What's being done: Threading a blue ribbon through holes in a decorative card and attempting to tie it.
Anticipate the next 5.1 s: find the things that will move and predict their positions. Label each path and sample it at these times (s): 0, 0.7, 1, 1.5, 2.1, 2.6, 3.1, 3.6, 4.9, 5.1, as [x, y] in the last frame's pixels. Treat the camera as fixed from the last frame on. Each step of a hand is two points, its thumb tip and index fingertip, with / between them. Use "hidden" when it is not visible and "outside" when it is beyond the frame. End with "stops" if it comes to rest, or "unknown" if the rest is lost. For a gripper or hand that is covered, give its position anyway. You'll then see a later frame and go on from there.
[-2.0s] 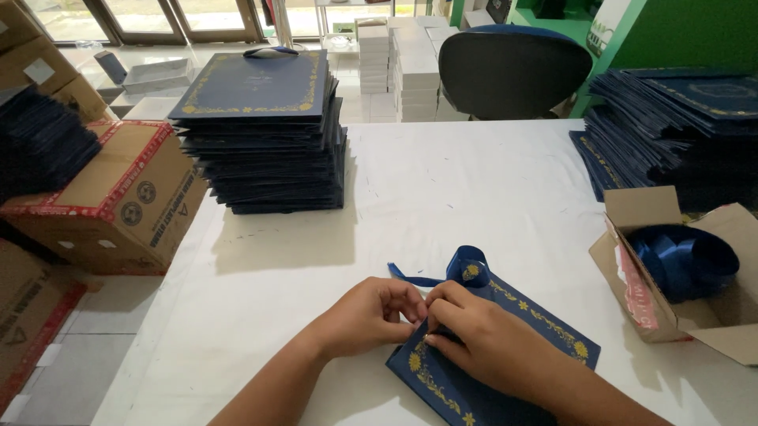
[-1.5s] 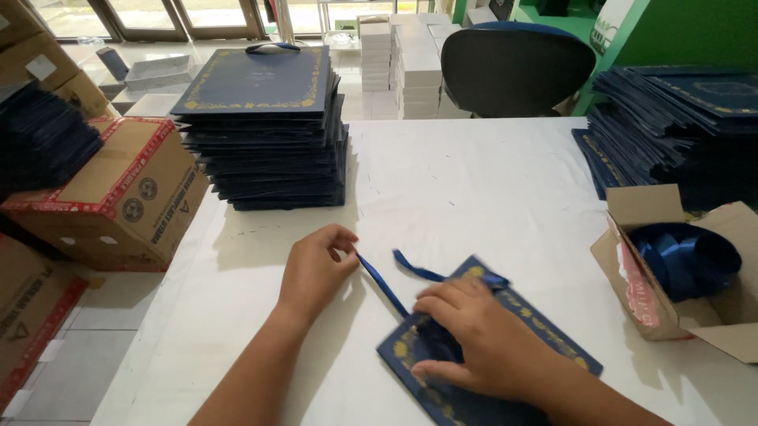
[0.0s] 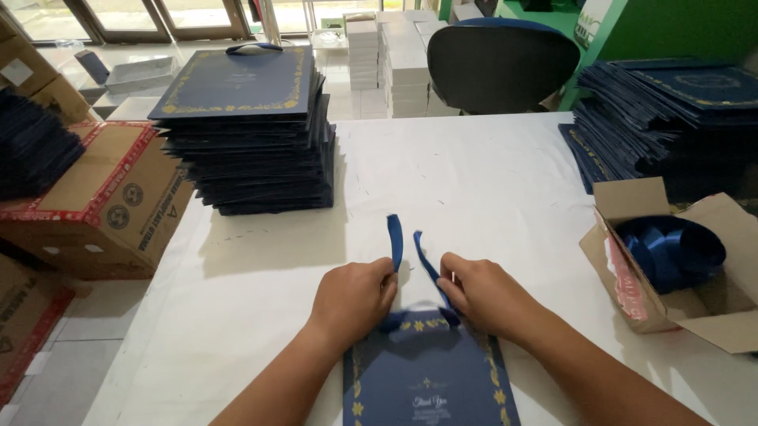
blue satin ribbon: [417, 310] [414, 311] [406, 282] [404, 277] [402, 272] [403, 263] [388, 289] [408, 322] [406, 277] [407, 279]
left hand: [394, 274]/[386, 288] [379, 292]/[372, 307] [395, 295]/[370, 300] [392, 286]/[370, 299] [376, 294]/[373, 303] [383, 282]/[377, 291] [358, 271]/[359, 261] [389, 234]/[388, 230] [396, 237]/[397, 235] [395, 236]/[397, 233]
right hand: [442, 283]/[449, 287] [436, 301]/[444, 300] [434, 291]/[437, 290] [428, 286]/[435, 289] [425, 290]/[431, 294] [438, 280]/[437, 274] [422, 287]/[431, 240] [417, 245]/[406, 243] [406, 246]/[403, 248] [401, 250]/[400, 251]

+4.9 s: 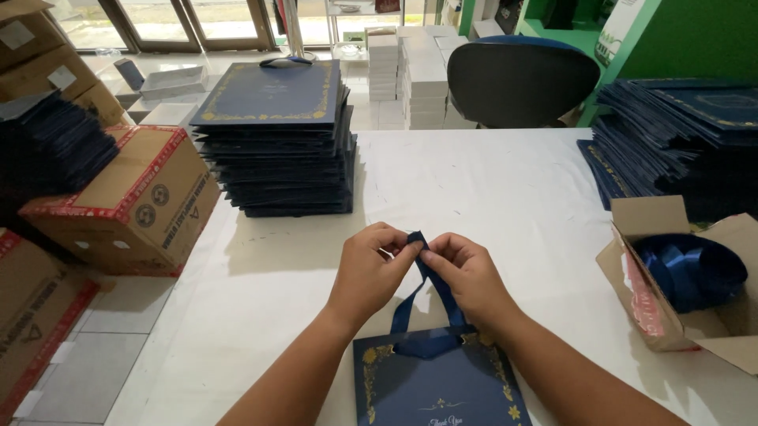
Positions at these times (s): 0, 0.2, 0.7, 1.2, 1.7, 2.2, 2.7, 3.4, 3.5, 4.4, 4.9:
navy paper gift bag with gold floral border: [438, 394] [439, 396] [440, 396] [440, 396] [440, 396] [440, 396] [440, 396] [433, 384] [435, 373] [425, 352] [421, 356]
blue satin ribbon: [424, 284] [425, 286] [437, 288] [437, 303] [432, 301] [421, 299] [417, 289] [403, 279] [409, 275] [410, 264] [406, 277]
left hand: [416, 244]/[416, 243] [414, 243]/[416, 241] [418, 248]/[427, 244] [440, 282]/[444, 269] [432, 274]/[422, 269] [411, 238]/[406, 241] [413, 232]/[403, 240] [390, 219]/[379, 227] [392, 219]/[379, 227] [402, 270]/[406, 219] [399, 264]/[400, 213]
right hand: [424, 254]/[421, 255] [420, 258]/[419, 258] [426, 254]/[427, 254] [422, 278]/[430, 275] [422, 274]/[426, 272] [421, 288]/[419, 288] [399, 289]/[416, 280] [411, 278]/[403, 288] [417, 269]/[410, 283] [419, 267]/[419, 275] [410, 270]/[407, 276]

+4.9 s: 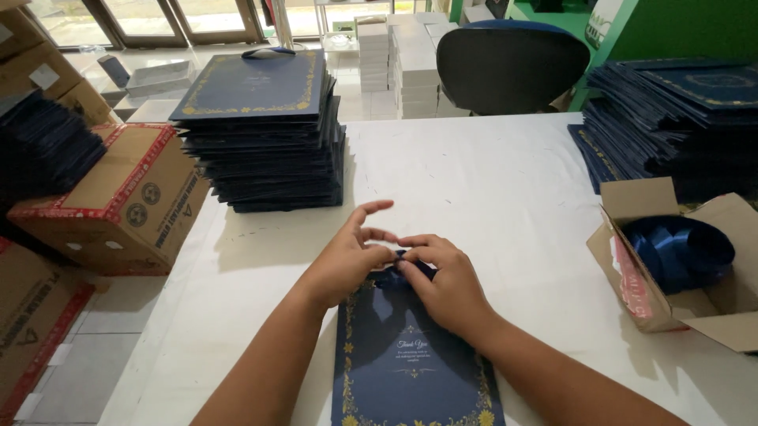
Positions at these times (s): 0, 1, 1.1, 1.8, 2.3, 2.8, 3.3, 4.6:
blue satin ribbon: [398, 270] [407, 268] [408, 268] [418, 265] [418, 264] [415, 259] [418, 261] [405, 263]
left hand: [390, 256]/[391, 205] [403, 254]/[408, 204] [402, 252]/[409, 202] [399, 237]/[393, 198] [419, 248]/[419, 236] [404, 248]/[410, 252] [409, 263]/[413, 253] [401, 253]/[407, 257]
right hand: [401, 263]/[399, 268] [415, 253]/[418, 263] [417, 252]/[417, 258] [425, 242]/[420, 235] [426, 242]/[424, 238] [419, 252]/[418, 249] [419, 255]/[416, 249] [412, 261]/[408, 255]

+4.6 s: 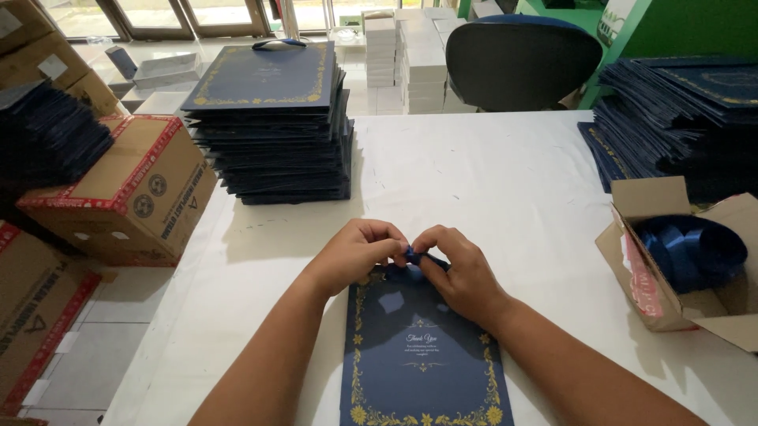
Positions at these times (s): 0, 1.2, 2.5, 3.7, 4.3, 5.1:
navy paper gift bag with gold floral border: [423, 343] [429, 348] [430, 349] [438, 347] [520, 374] [520, 345]
blue satin ribbon: [412, 258] [415, 260] [428, 261] [451, 228] [548, 361] [517, 372]
left hand: [408, 248]/[414, 252] [409, 226]/[416, 228] [435, 245]/[439, 251] [411, 260]/[410, 256] [469, 422]/outside [458, 388]/[482, 349]
right hand: [419, 256]/[414, 250] [423, 241]/[413, 251] [425, 240]/[421, 237] [452, 182]/[456, 191] [559, 312]/[558, 307] outside/[574, 375]

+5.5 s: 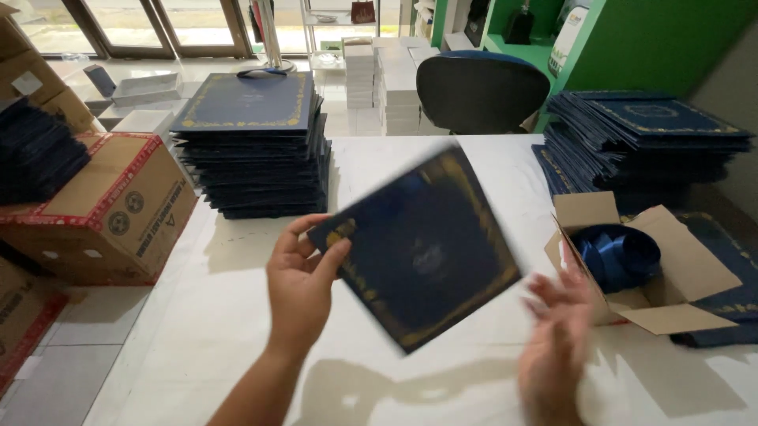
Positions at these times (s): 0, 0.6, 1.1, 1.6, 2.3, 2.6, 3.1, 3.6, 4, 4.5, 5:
navy paper gift bag with gold floral border: [417, 251] [410, 313] [411, 311] [410, 310] [395, 314] stops
blue satin ribbon: hidden hidden [615, 252] [670, 126] [451, 277] [435, 316] [433, 236] [477, 243] [519, 253] [495, 249] [492, 253]
left hand: [345, 244]/[327, 220] [355, 239]/[348, 207] [421, 306]/[415, 250] [415, 306]/[411, 252] [395, 268]/[394, 255] [401, 267]/[409, 246] [371, 254]/[375, 263] [389, 280]/[388, 286] [388, 255]/[392, 262] [396, 261]/[392, 266] [394, 258]/[392, 231]
right hand: [560, 315]/[564, 273] [425, 412]/[408, 333] [622, 262]/[635, 259] [701, 89]/[704, 81] [443, 249]/[446, 253] [412, 264]/[413, 264] [487, 204]/[496, 212] [378, 279]/[370, 249] [416, 247]/[434, 258] [393, 266]/[391, 245] [400, 260]/[401, 257]

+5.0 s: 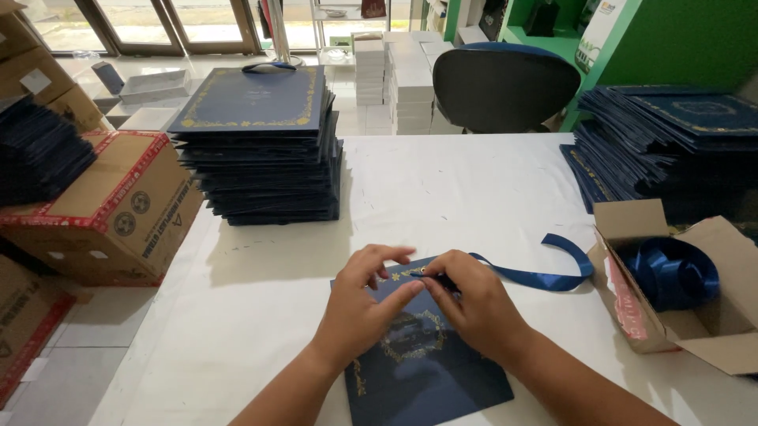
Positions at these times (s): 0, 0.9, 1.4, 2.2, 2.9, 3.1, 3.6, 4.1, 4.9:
left hand: [419, 283]/[416, 251] [410, 274]/[413, 257] [415, 284]/[419, 279] [413, 285]/[420, 290] [402, 296]/[416, 298] [410, 296]/[423, 298] [404, 294]/[413, 291] [414, 281]/[407, 295] [416, 281]/[415, 290]

